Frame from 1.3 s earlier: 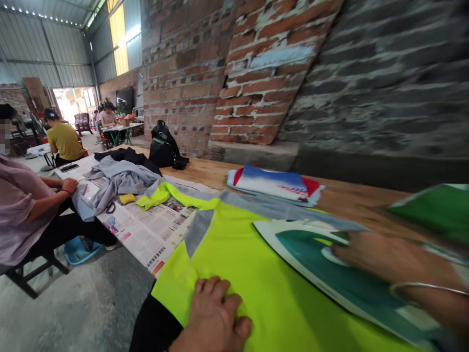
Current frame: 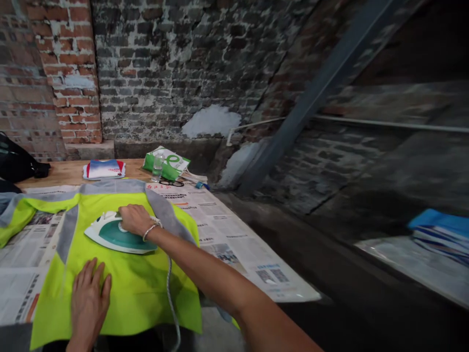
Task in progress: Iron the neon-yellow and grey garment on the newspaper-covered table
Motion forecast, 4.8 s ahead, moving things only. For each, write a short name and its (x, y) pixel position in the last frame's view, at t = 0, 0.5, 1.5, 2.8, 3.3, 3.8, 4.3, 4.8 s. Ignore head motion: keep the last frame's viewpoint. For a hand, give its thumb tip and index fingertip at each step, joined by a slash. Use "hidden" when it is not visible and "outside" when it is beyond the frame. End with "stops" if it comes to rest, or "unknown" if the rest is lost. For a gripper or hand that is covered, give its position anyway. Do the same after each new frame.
white and teal clothes iron: (121, 234) (126, 232) (128, 222) (135, 222) (137, 242) (134, 219) (142, 246) (133, 215)
left hand: (107, 276)/(104, 264) (109, 283)/(107, 270) (112, 282)/(109, 270) (117, 287)/(111, 275) stops
right hand: (124, 220)/(123, 217) (126, 220)/(125, 216) (127, 214)/(128, 208) (131, 210)/(131, 207) (132, 229)/(131, 228) (131, 207)/(135, 204) (139, 235)/(138, 235) (132, 205)/(132, 200)

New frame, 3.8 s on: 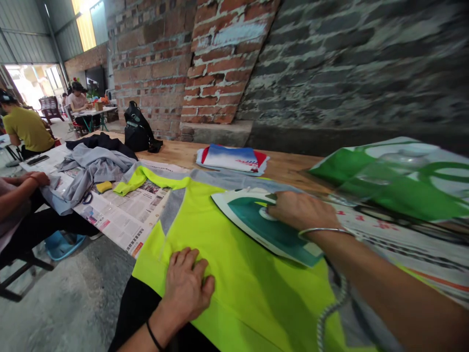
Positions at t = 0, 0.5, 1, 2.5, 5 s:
white and teal clothes iron: (265, 224) (271, 264) (264, 217) (265, 233) hidden
right hand: (270, 206)/(277, 204) (273, 248)/(269, 247) (270, 203)/(272, 197) (268, 216)/(267, 214) unknown

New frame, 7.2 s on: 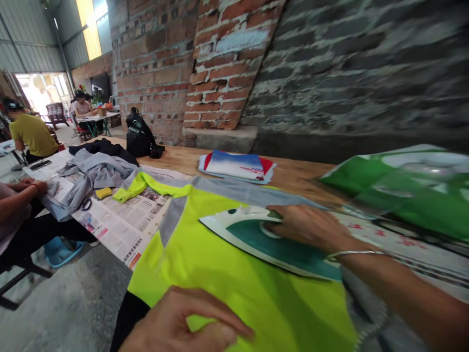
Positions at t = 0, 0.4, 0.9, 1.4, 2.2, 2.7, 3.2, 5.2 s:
white and teal clothes iron: (267, 240) (258, 261) (257, 227) (248, 252) hidden hidden (266, 251) (266, 232)
left hand: (218, 328)/(235, 336) (199, 291)/(187, 259) (212, 304)/(186, 264) (212, 304)/(182, 254) (215, 311)/(182, 258) unknown
right hand: (264, 224)/(266, 224) (265, 244)/(259, 243) (260, 209)/(259, 205) (249, 234)/(246, 231) unknown

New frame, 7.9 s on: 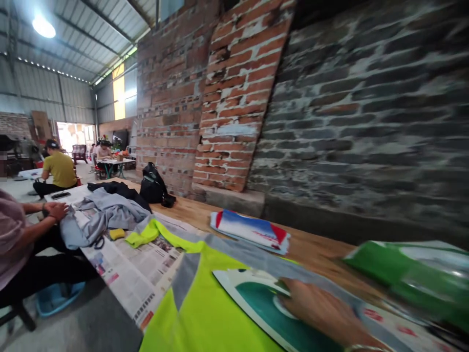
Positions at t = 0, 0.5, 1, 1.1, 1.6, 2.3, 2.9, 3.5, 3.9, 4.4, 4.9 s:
white and teal clothes iron: (275, 309) (280, 311) (279, 316) (278, 318) (276, 310) (281, 295) (270, 314) (277, 308) outside (305, 298) outside
right hand: (285, 294)/(274, 293) (288, 300)/(284, 303) (282, 295)/(273, 288) (283, 293)/(274, 286) (282, 295)/(275, 288) (284, 279)/(282, 272) (275, 293)/(268, 285) (282, 292)/(279, 286) outside/(307, 340) (316, 281)/(315, 276) outside/(295, 351)

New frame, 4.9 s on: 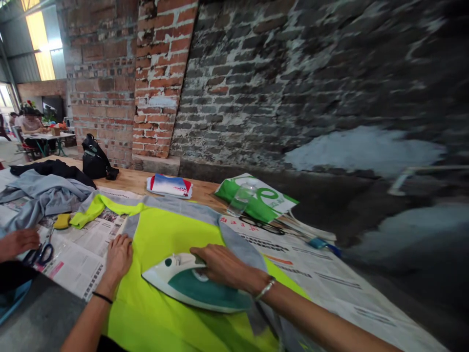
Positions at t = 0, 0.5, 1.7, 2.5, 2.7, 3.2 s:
white and teal clothes iron: (196, 284) (187, 231) (195, 254) (195, 280) (195, 286) (191, 227)
right hand: (200, 269)/(195, 265) (191, 220)/(189, 215) (200, 243)/(197, 238) (204, 266)/(198, 263) (205, 273)/(196, 267) (197, 215)/(195, 212)

